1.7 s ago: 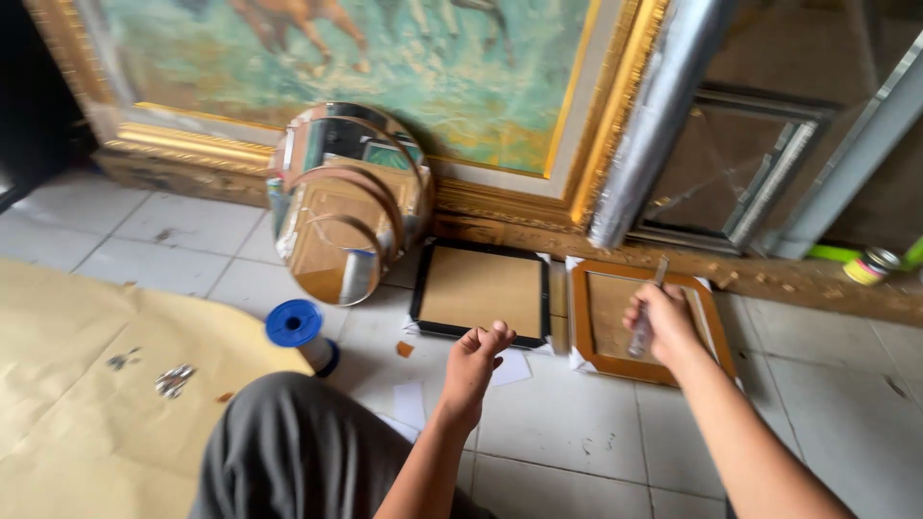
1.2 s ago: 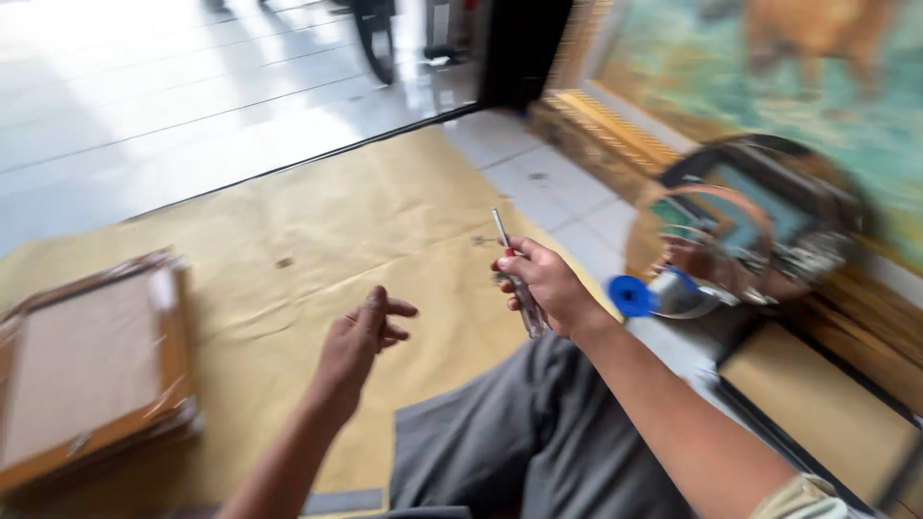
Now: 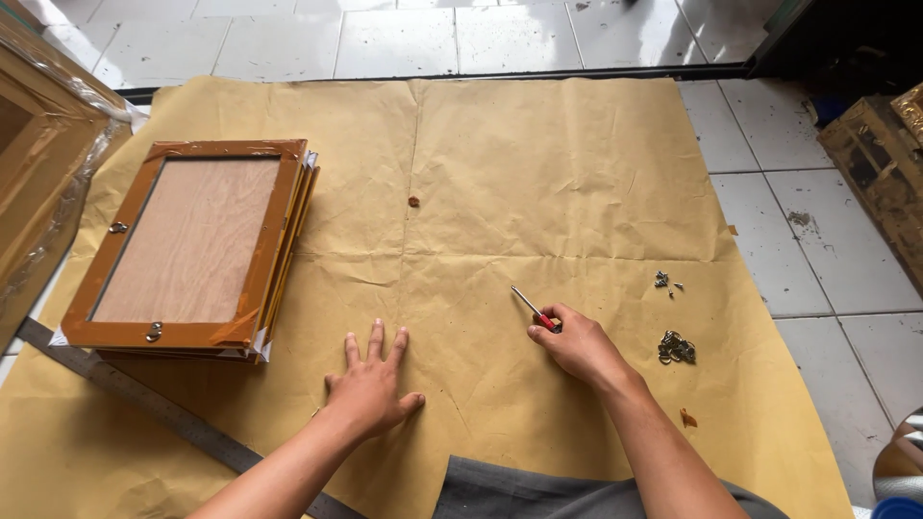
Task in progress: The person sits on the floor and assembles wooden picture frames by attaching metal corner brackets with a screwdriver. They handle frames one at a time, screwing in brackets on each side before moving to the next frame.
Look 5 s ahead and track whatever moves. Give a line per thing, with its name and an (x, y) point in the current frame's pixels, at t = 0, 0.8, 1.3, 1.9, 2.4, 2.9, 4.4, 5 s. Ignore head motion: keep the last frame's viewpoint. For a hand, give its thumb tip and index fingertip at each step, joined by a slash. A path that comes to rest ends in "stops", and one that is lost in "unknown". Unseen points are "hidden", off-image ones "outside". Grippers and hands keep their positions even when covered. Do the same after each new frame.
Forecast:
screwdriver with clear and red handle: (544, 319) (385, 388) (245, 389) (263, 345) (409, 313) (575, 350) (502, 339) (496, 342)
brown wooden picture frame: (190, 241) (190, 241) (198, 239) (207, 228) (316, 202) (469, 226) (470, 266) (472, 263)
left hand: (424, 396)/(402, 328) (173, 245)/(208, 212) (10, 298)/(37, 287) outside/(5, 289) (98, 279)/(123, 279) (346, 312)/(357, 318) (466, 422)/(468, 369) (457, 411)/(468, 366)
right hand: (533, 329)/(536, 331) (338, 389)/(358, 381) (187, 381)/(230, 371) (218, 335)/(248, 327) (366, 284)/(379, 269) (545, 317)/(554, 313) (519, 367)/(518, 321) (500, 334)/(509, 298)

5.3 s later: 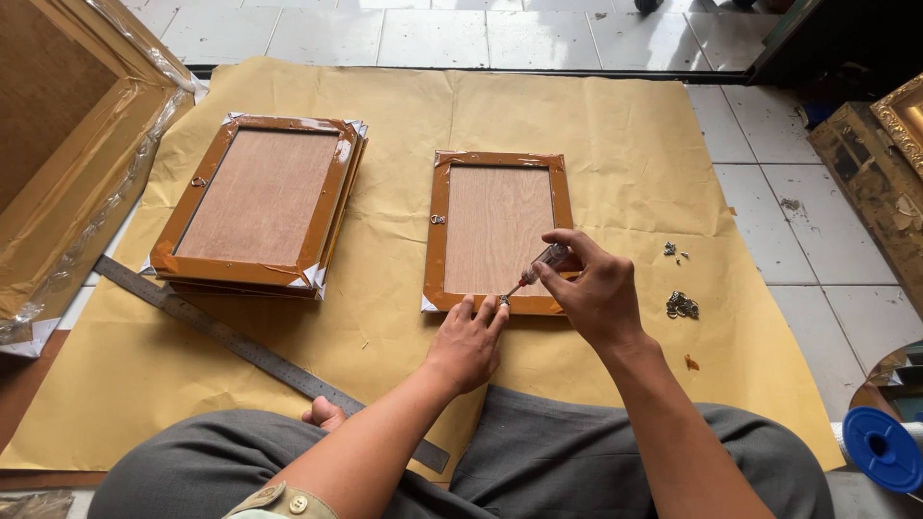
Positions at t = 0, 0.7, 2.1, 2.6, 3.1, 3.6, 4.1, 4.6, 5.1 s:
left hand: (491, 350)/(504, 311) (492, 351)/(504, 311) (496, 366)/(504, 311) stops
right hand: (537, 263)/(544, 234) (536, 264)/(543, 240) (538, 267)/(549, 232) (532, 258)/(542, 232) (540, 260)/(534, 240) (543, 271)/(543, 271) (539, 293)/(523, 262) (539, 279)/(542, 278) (555, 287)/(516, 282)

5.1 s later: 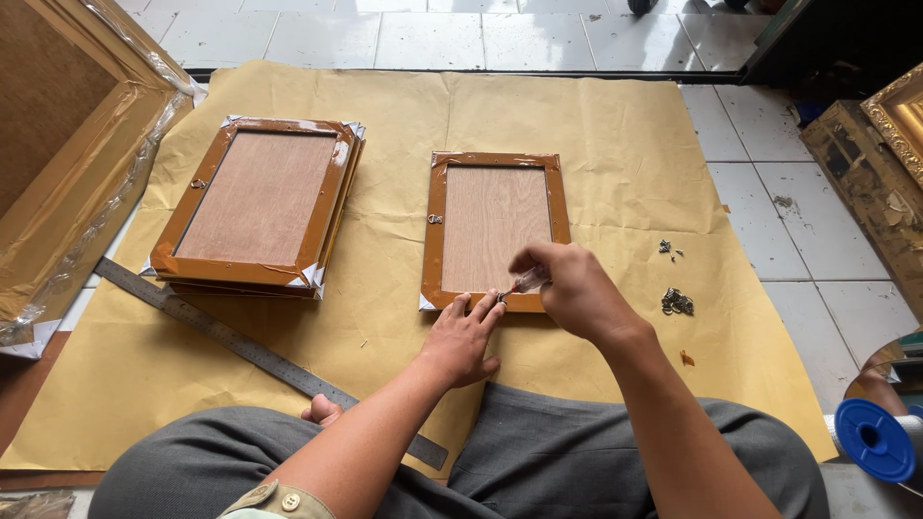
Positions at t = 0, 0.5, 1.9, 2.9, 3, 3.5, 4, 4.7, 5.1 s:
right hand: (552, 282)/(513, 277) (539, 286)/(543, 281) (540, 284)/(548, 281) (538, 272)/(559, 288) (535, 269)/(559, 288) (553, 287)/(529, 298) (547, 256)/(572, 280) (533, 268)/(559, 247) (529, 277)/(529, 274)

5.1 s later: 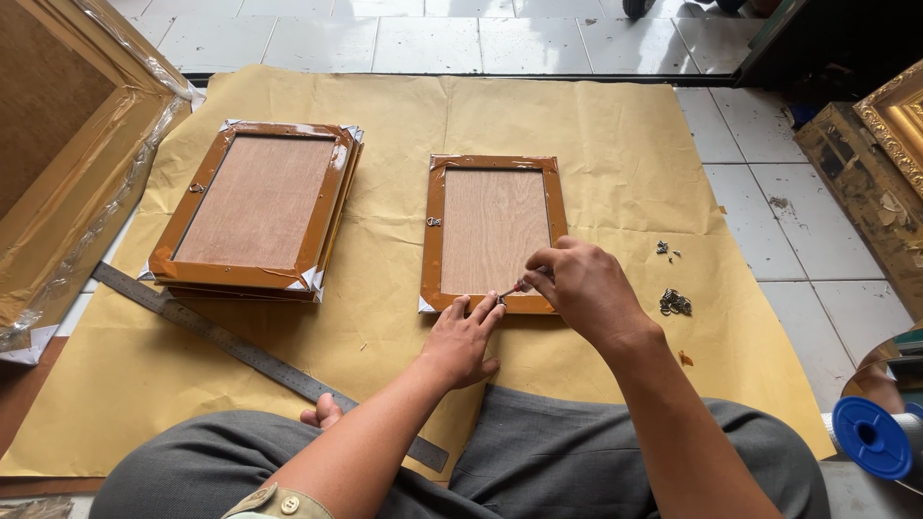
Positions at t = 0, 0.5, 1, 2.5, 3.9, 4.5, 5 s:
right hand: (529, 278)/(529, 275) (563, 286)/(528, 254) (541, 234)/(572, 264) (526, 281)/(542, 228) (532, 273)/(528, 236) (542, 250)/(554, 229) (534, 277)/(516, 237)

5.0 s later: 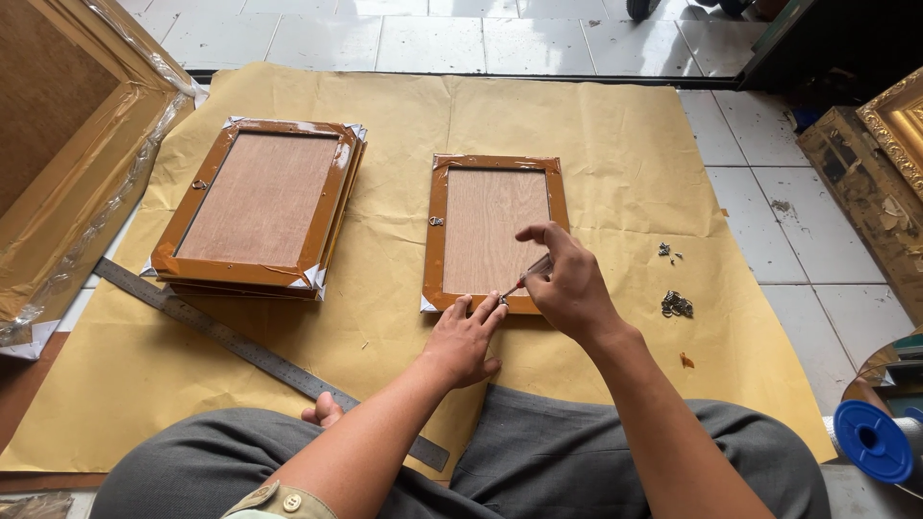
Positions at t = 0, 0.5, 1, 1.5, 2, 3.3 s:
right hand: (537, 277)/(520, 237) (558, 264)/(544, 213) (528, 246)/(525, 222) (537, 277)/(528, 226) (548, 260)/(553, 227) (510, 291)/(512, 286)

